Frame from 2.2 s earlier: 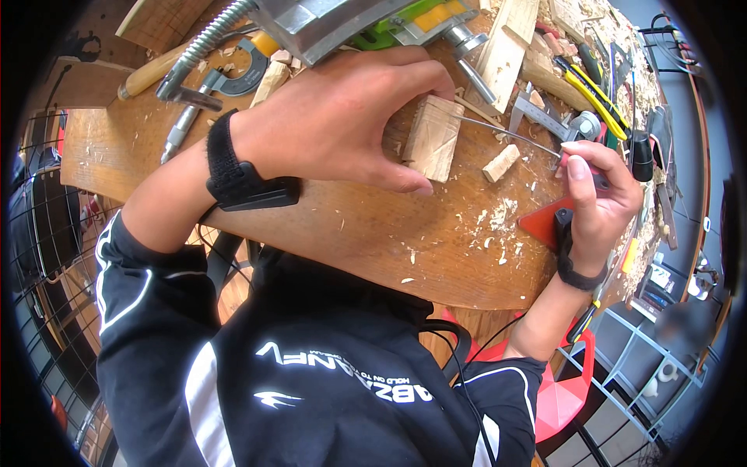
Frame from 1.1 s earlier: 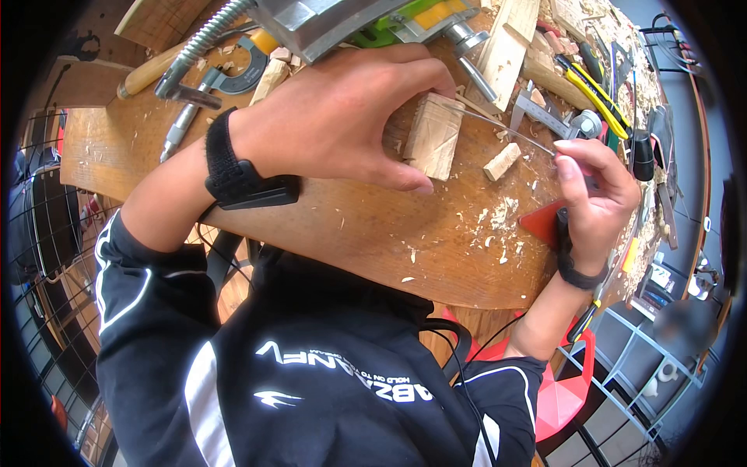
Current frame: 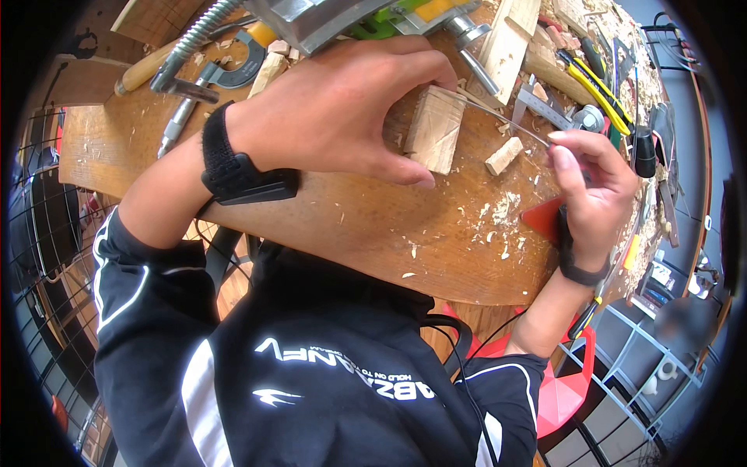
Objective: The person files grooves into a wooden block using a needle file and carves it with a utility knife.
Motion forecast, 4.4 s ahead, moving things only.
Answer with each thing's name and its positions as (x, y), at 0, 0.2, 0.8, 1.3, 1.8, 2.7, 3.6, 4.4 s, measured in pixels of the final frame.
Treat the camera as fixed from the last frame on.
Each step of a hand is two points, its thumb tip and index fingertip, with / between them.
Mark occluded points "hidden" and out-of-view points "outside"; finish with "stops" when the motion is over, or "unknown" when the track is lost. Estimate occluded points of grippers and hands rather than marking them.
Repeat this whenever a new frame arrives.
red-handled needle file: (522, 128) (528, 130) (538, 132) (531, 131) (537, 150) (542, 155) (539, 159) (533, 158)
right hand: (557, 150)/(557, 140) (560, 151)/(560, 139) (572, 149)/(570, 139) (564, 149)/(563, 140) (574, 160)/(571, 153) (578, 160)/(574, 156) (573, 159)/(569, 156) (573, 158)/(568, 154)

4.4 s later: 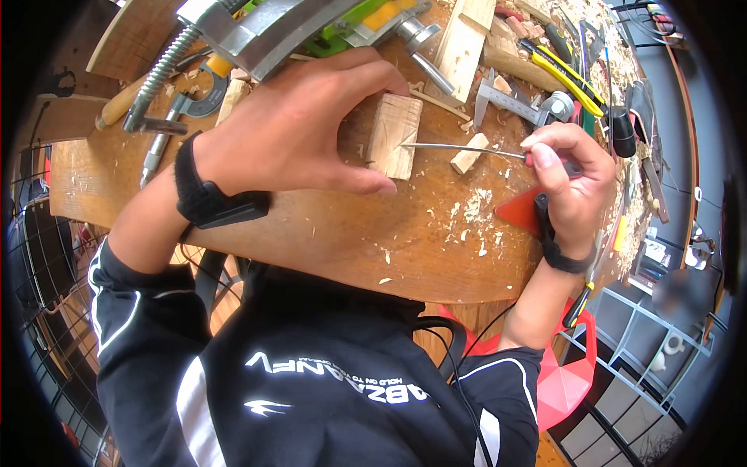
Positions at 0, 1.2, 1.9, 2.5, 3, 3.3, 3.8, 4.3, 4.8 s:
red-handled needle file: (495, 152) (504, 150) (502, 150) (509, 146) (521, 122) (523, 118) (514, 137) (506, 135) (488, 139)
right hand: (537, 146)/(531, 143) (540, 144)/(535, 141) (537, 145)/(532, 141) (540, 143)/(538, 138) (548, 129)/(544, 122) (548, 121)/(545, 114) (556, 134)/(549, 134) (546, 134)/(540, 129) (527, 140)/(526, 133)

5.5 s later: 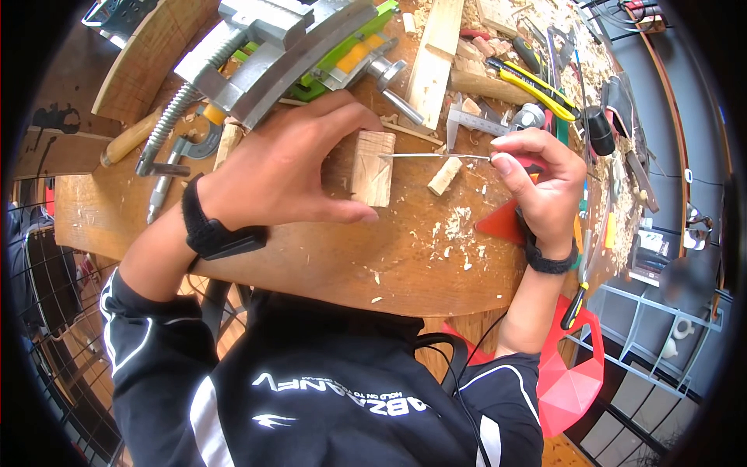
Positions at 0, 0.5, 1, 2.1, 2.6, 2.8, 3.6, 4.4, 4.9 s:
red-handled needle file: (465, 156) (456, 154) (455, 153) (445, 157) (451, 154) (446, 156) (457, 159) stops

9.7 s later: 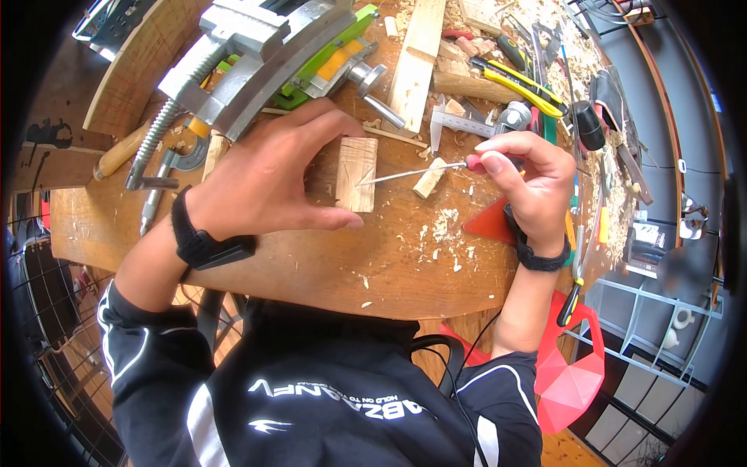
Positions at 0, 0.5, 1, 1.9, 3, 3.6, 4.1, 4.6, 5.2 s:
red-handled needle file: (441, 167) (440, 168) (455, 157) (451, 161) (456, 163) (464, 153) (453, 169) (450, 172) (449, 181)
right hand: (484, 156)/(480, 151) (472, 170)/(480, 150) (484, 167)/(489, 145) (480, 165)/(483, 149) (481, 174)/(480, 153) (487, 167)/(493, 148) (481, 174)/(483, 159) (478, 177)/(480, 163) (478, 184)/(477, 169)

